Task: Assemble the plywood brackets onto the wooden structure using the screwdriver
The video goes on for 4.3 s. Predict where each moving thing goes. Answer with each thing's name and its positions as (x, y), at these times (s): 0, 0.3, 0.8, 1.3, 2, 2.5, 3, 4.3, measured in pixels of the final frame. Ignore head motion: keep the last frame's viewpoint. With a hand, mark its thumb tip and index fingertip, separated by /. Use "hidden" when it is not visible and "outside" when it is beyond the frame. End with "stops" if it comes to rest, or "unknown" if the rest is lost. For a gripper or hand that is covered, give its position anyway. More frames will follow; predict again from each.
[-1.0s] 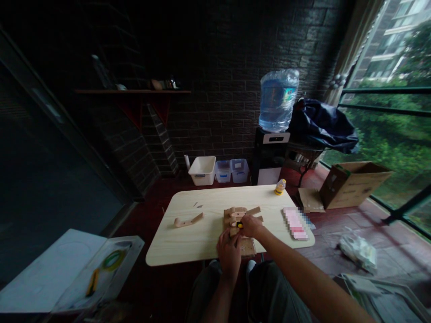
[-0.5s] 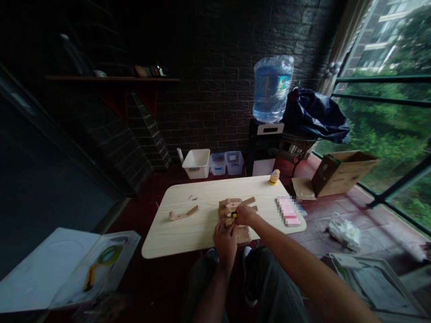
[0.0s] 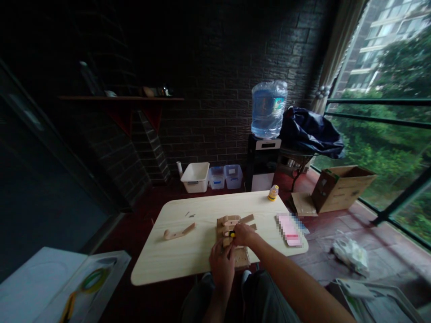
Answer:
yellow and black screwdriver: (232, 235) (244, 218) (243, 225) (240, 232) (237, 234) (232, 241) hidden hidden
right hand: (233, 244)/(235, 235) (237, 220)/(239, 226) (234, 226)/(237, 230) (232, 234)/(235, 236) (232, 241)/(233, 233) (232, 239)/(228, 234) (230, 242)/(231, 233) (233, 241)/(233, 239)

